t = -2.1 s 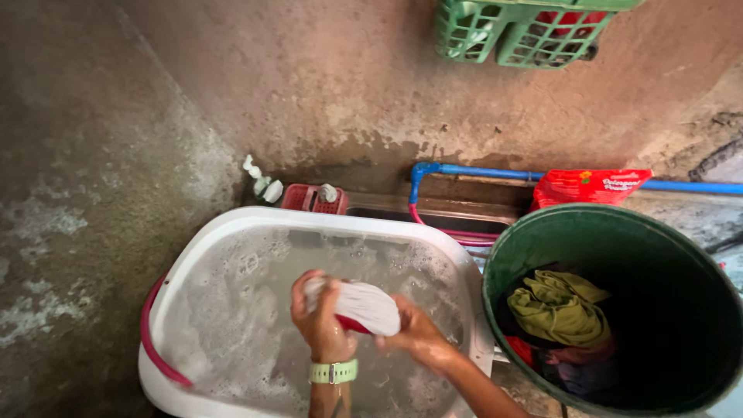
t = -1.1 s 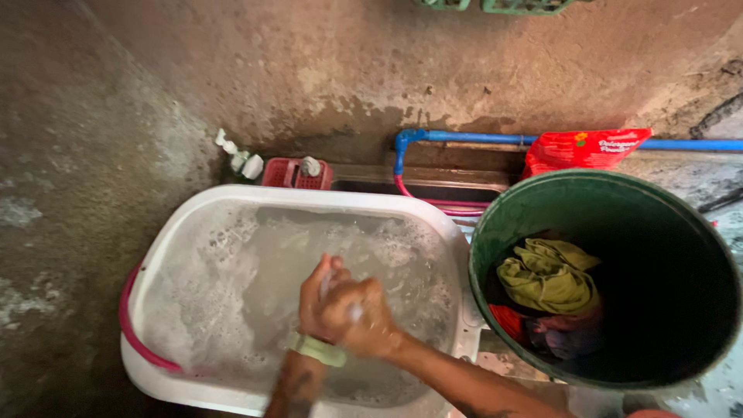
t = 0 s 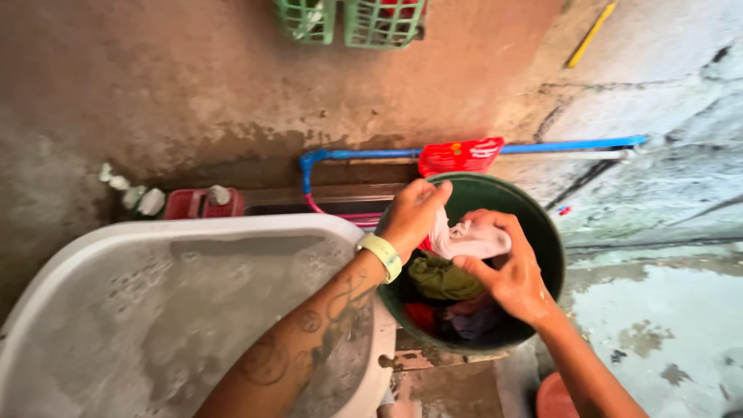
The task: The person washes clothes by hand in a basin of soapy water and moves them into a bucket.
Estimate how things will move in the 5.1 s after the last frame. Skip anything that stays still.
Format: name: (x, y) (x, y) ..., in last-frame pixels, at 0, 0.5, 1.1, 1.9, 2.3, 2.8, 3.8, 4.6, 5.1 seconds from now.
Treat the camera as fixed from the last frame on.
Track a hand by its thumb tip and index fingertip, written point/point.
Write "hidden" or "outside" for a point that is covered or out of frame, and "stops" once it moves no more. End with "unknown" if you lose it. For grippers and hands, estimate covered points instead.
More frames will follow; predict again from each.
pale pink garment with red trim: (467, 239) (417, 242) stops
purple shorts: hidden outside outside outside outside (236, 278) (257, 281) (264, 291) (269, 284)
grey shorts: hidden outside outside outside outside (262, 335) hidden (297, 360) (297, 360)
bunch of dark teal and mixed clothes: hidden hidden outside hidden outside (148, 358) (85, 364) stops
left hand: (445, 183)/(440, 199) (305, 242)/(274, 206) outside unknown
right hand: (460, 264)/(480, 225) (296, 263)/(267, 212) outside outside outside (279, 357)/(255, 308) (261, 342)/(256, 307) (228, 260)/(230, 241) (303, 266)/(286, 245)

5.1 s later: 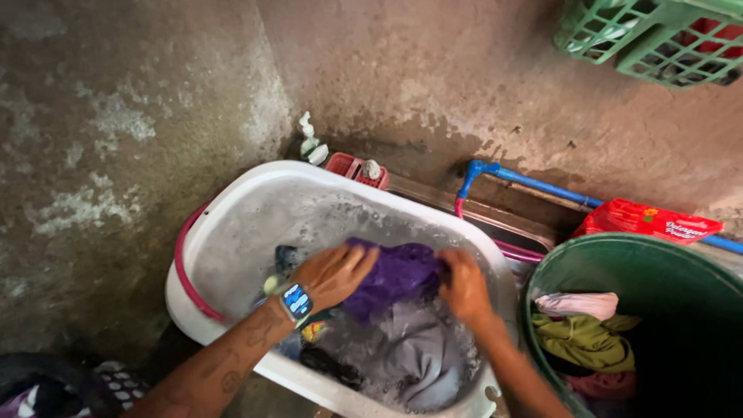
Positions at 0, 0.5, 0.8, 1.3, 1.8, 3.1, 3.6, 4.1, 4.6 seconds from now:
purple shorts: (392, 276) (379, 266) (364, 278) (375, 288) (361, 263) (366, 269) (359, 271) (359, 276) (368, 279)
left hand: (356, 271)/(372, 250) (358, 290)/(367, 278) (347, 300)/(352, 292) (338, 271)/(344, 247) (302, 237)/(279, 218) (324, 243)/(316, 256) (286, 258)/(312, 238) (341, 301)/(361, 262) (348, 262)/(341, 240)
right hand: (444, 278)/(437, 252) (415, 313)/(413, 299) (414, 331)/(415, 320) (418, 265)/(424, 257) (443, 240)/(440, 221) (394, 209)/(387, 209) (448, 268)/(429, 259) (390, 307)/(392, 273) (411, 276)/(397, 265)

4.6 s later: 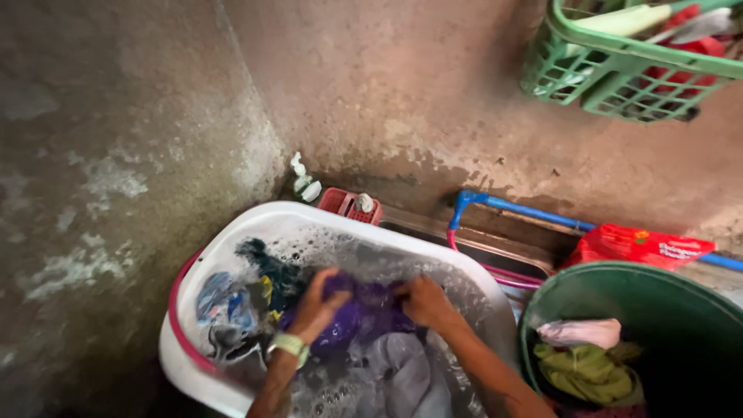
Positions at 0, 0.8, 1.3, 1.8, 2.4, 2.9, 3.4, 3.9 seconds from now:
purple shorts: (366, 311) (347, 266) (364, 313) (408, 326) (371, 311) (383, 350) (548, 313) (576, 389)
left hand: (346, 296)/(338, 273) (279, 256)/(284, 246) (308, 308)/(334, 284) (420, 329)/(396, 313) (370, 275)/(379, 267) (405, 346)/(403, 328) (599, 293)/(581, 292) (547, 315)/(548, 302)
right hand: (408, 306)/(394, 295) (401, 249)/(392, 243) (392, 305)/(395, 283) (469, 296)/(413, 294) (355, 361)/(353, 354) outside outside/(557, 406) (607, 395)/(599, 375)

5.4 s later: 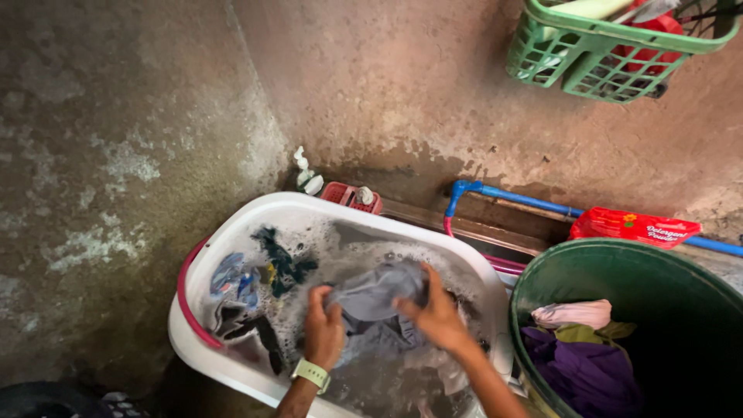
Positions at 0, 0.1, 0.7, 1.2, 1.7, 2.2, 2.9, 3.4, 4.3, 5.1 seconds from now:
grey shorts: (376, 300) (383, 301) (406, 304) (407, 303) (397, 303) (398, 309) (389, 313) (379, 318) (379, 316) (396, 307)
left hand: (336, 303)/(330, 290) (356, 318)/(347, 300) (380, 328)/(382, 295) (382, 337)/(385, 310) (361, 351)/(363, 331) (373, 350)/(368, 327) (364, 364)/(356, 342) (356, 362)/(352, 342) (358, 363)/(353, 346) (389, 310)/(380, 301)
right hand: (396, 302)/(421, 263) (394, 335)/(410, 277) (402, 350)/(408, 321) (407, 345)/(411, 319) (408, 345)/(411, 322) (412, 340)/(414, 319) (411, 343)/(411, 325) (405, 352)/(402, 335) (407, 351)/(402, 339) (417, 283)/(412, 269)

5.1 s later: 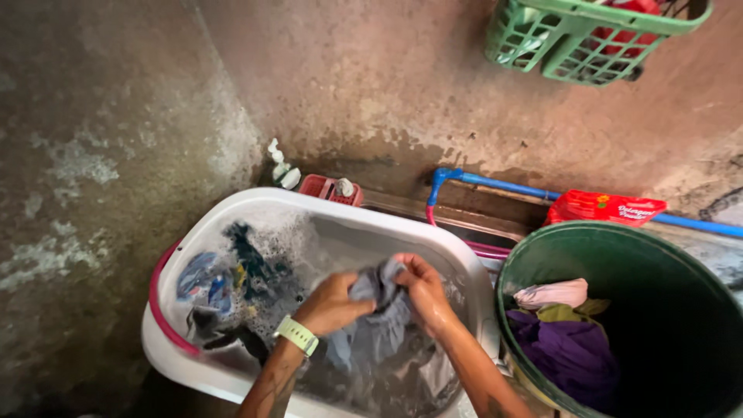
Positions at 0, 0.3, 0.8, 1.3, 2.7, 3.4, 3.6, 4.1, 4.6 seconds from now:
grey shorts: (377, 302) (376, 294) (367, 309) (382, 295) (369, 280) (374, 322) (368, 300) (380, 274) (367, 272)
left hand: (371, 305)/(362, 296) (365, 235)/(359, 229) (336, 295)/(337, 277) (368, 318)/(364, 283) (319, 253)/(317, 239) (345, 297)/(346, 288) (332, 266)/(329, 276) (300, 239)/(313, 226) (359, 311)/(352, 280)
right hand: (399, 277)/(394, 263) (416, 246)/(413, 228) (410, 290)/(401, 277) (392, 324)/(388, 294) (409, 297)/(415, 263) (396, 314)/(396, 302) (407, 289)/(411, 285) (464, 249)/(463, 239) (397, 319)/(392, 283)

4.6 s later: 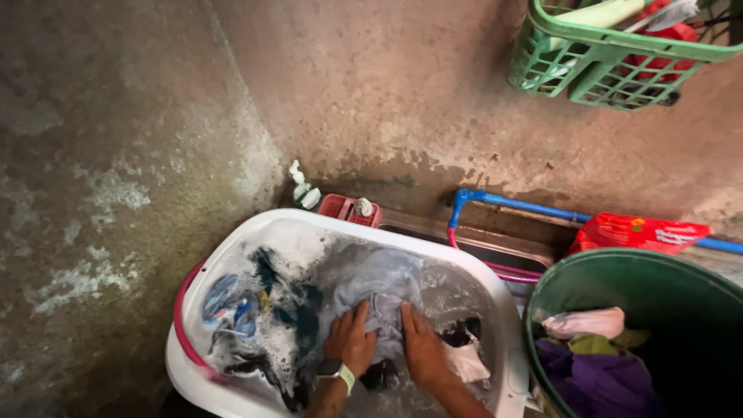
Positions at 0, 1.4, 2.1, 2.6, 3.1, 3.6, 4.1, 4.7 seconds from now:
grey shorts: (381, 293) (348, 310) (364, 321) (350, 327) (357, 357) (390, 335) (613, 318) (711, 389)
left hand: (373, 333)/(366, 301) (305, 326)/(330, 306) (355, 302)/(349, 283) (311, 305)/(319, 300) (371, 293)/(384, 293) (399, 335)/(394, 311) (613, 276)/(592, 275) (539, 287)/(538, 253)
right hand: (412, 341)/(406, 304) (359, 290)/(361, 273) (447, 327)/(365, 316) (374, 300)/(379, 291) (343, 407)/(333, 402) (338, 411)/(335, 405) (589, 376)/(585, 370) (551, 370)/(547, 334)

